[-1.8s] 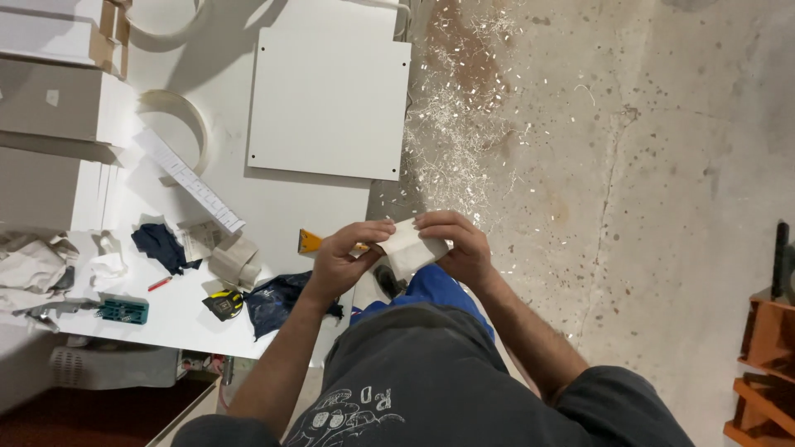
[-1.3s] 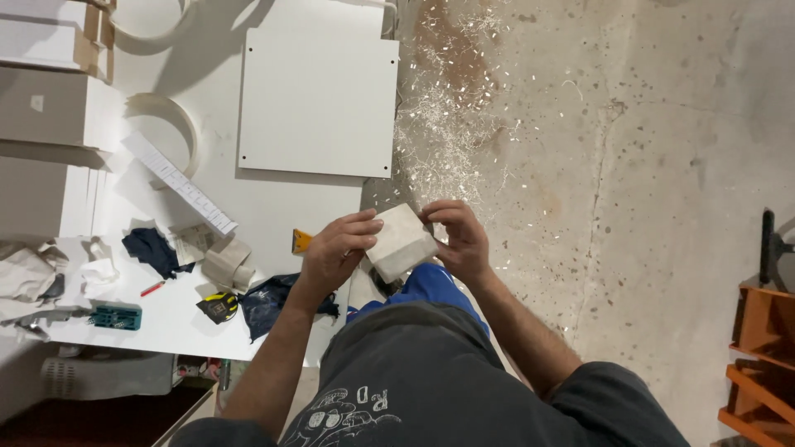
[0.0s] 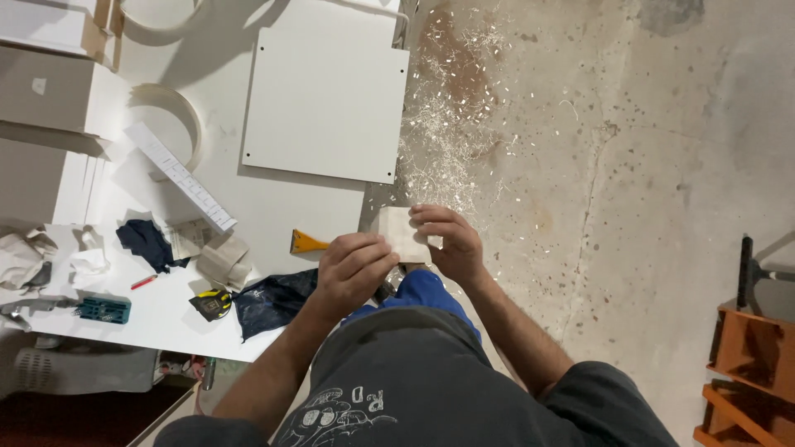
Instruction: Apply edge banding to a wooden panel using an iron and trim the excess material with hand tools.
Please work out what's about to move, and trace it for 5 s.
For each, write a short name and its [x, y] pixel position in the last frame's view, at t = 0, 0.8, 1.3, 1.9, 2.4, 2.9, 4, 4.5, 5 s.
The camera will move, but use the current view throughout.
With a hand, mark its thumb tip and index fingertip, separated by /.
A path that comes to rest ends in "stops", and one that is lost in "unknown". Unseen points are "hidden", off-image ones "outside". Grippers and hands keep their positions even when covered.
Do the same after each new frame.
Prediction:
folded sandpaper: [404, 233] [404, 229] [403, 233] [404, 231] [388, 225] [387, 224] [403, 177] [405, 135] [402, 146]
left hand: [395, 258]/[399, 256] [392, 246]/[396, 248] [401, 252]/[404, 246] [402, 252]/[404, 246] [382, 228]/[373, 221] [393, 231]/[391, 214] [380, 99]/[366, 73] stops
right hand: [407, 239]/[412, 233] [417, 235]/[417, 244] [412, 237]/[415, 241] [410, 248]/[411, 238] [385, 246]/[398, 208] [389, 239]/[387, 215] [394, 188]/[399, 174] [399, 152]/[397, 140] [401, 146]/[408, 133]

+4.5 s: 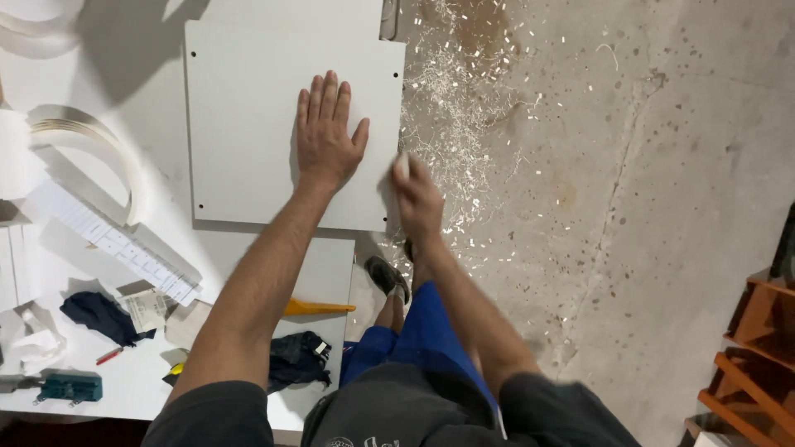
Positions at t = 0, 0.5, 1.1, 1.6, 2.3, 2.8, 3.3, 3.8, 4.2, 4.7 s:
folded sandpaper: [402, 166] [400, 184] [415, 60] [414, 95] [403, 157] [397, 163] [402, 35] [397, 62] [393, 22] hidden
left hand: [368, 119]/[347, 82] [366, 116]/[350, 80] [372, 119]/[354, 84] [372, 120]/[355, 82] [371, 119]/[356, 83] [368, 115]/[355, 80] [364, 116]/[356, 83] [361, 116]/[355, 83] [360, 116]/[353, 81] [342, 110]/[337, 84]
right hand: [396, 190]/[393, 173] [398, 186]/[406, 163] [407, 91]/[410, 74] [403, 93]/[405, 77] [401, 155]/[409, 128] [390, 169]/[391, 178] [392, 66]/[393, 58] [389, 90]/[399, 74] [385, 43]/[378, 44] [309, 285]/[303, 277]

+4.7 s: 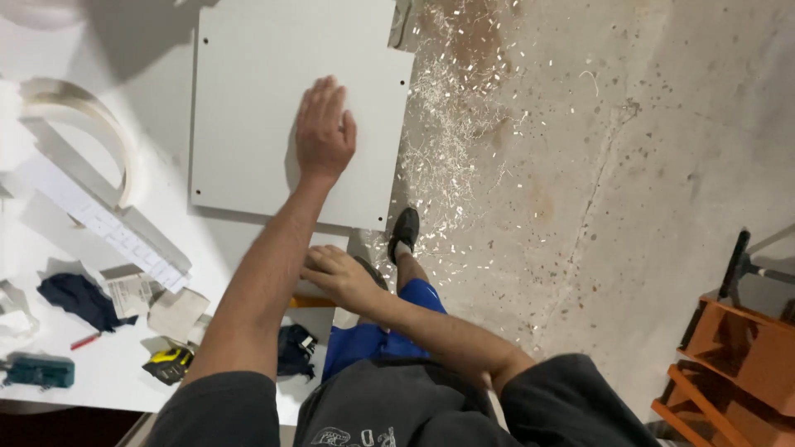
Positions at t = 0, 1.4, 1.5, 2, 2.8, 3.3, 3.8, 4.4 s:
white wooden panel: [298, 122] [298, 122] [298, 122] [298, 122] [252, 94] [339, 166] [308, 128] [304, 130]
left hand: [347, 111]/[344, 85] [337, 110]/[334, 89] [337, 111]/[334, 89] [340, 113]/[335, 93] [98, 102]/[123, 79] [218, 165]/[206, 132] [233, 129]/[197, 112] [366, 111]/[336, 71]
right hand: [305, 279]/[299, 270] [380, 227]/[382, 218] [380, 226]/[382, 218] [395, 147]/[395, 143] [408, 153]/[432, 131] [483, 147]/[433, 150] [395, 113]/[391, 131] outside

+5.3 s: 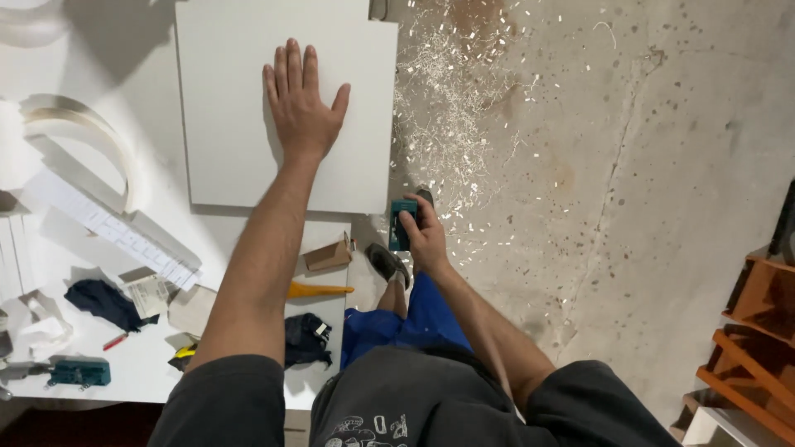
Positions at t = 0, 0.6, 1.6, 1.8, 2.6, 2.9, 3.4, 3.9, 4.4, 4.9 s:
folded sandpaper: [328, 255] [328, 255] [328, 255] [328, 255] [328, 255] [338, 231] [411, 221] [403, 196] [403, 170] [404, 108]
teal edge trimmer: [402, 225] [392, 213] outside outside hidden hidden hidden hidden hidden hidden
left hand: [347, 84]/[310, 46] [345, 81]/[309, 42] [351, 87]/[330, 47] stops
right hand: [404, 214]/[406, 197] [392, 203]/[396, 185] outside outside [330, 272]/[315, 252] [317, 257]/[303, 255] [425, 215]/[419, 198] [392, 214]/[397, 196] [390, 182]/[391, 169] [396, 136]/[402, 117]

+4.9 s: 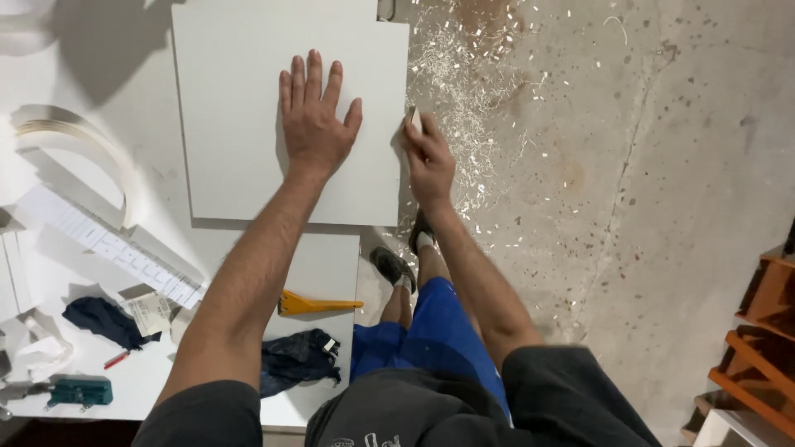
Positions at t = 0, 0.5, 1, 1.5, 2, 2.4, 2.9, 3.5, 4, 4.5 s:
folded sandpaper: [414, 120] [411, 126] [414, 22] [406, 151] [400, 179] [391, 225] [323, 271] stops
yellow scraper: [311, 304] [311, 304] [311, 304] [311, 304] [311, 304] [311, 304] [304, 307] [389, 253] [388, 228] [398, 151]
right hand: [406, 151]/[412, 131] [406, 124]/[411, 103] [409, 55]/[409, 32] [401, 156]/[409, 132] [398, 203]/[396, 189] [387, 237]/[392, 209] [312, 328]/[309, 305] [391, 261]/[384, 262] [389, 231]/[385, 238] [398, 151]/[390, 157]

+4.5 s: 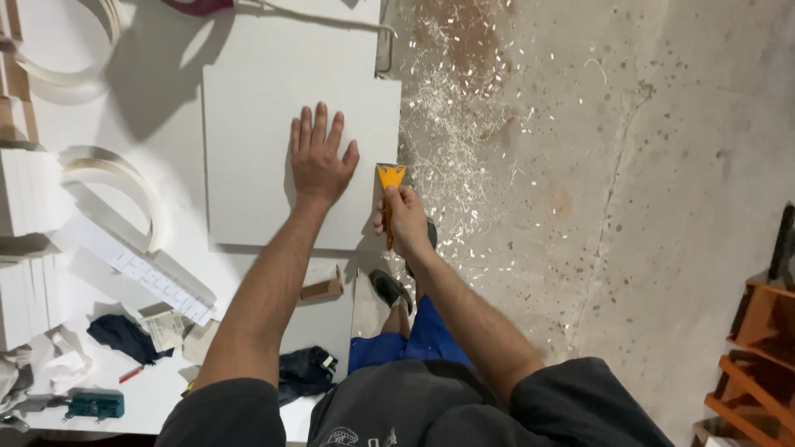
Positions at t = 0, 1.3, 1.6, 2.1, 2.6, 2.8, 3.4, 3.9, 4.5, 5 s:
folded sandpaper: [322, 286] [322, 286] [322, 286] [322, 286] [359, 266] [373, 258] [410, 238] [402, 212] [402, 218] [404, 131]
yellow scraper: [391, 185] [496, 211] [438, 277] [304, 327] [316, 326] stops
left hand: [354, 141]/[341, 114] [515, 191]/[508, 188] [522, 210]/[507, 209] [345, 159]/[334, 125] [348, 155]/[336, 125] [347, 155]/[336, 126] [351, 143]/[334, 119] [352, 143]/[333, 118] [354, 142]/[337, 114] [361, 145]/[345, 115]
right hand: [391, 186]/[384, 190] [502, 224]/[495, 218] [442, 292]/[447, 288] [319, 333]/[313, 336] [314, 290]/[305, 290] [312, 300]/[309, 300] [408, 252]/[410, 237] [396, 226]/[396, 212] [398, 216]/[400, 200] [398, 143]/[399, 131]

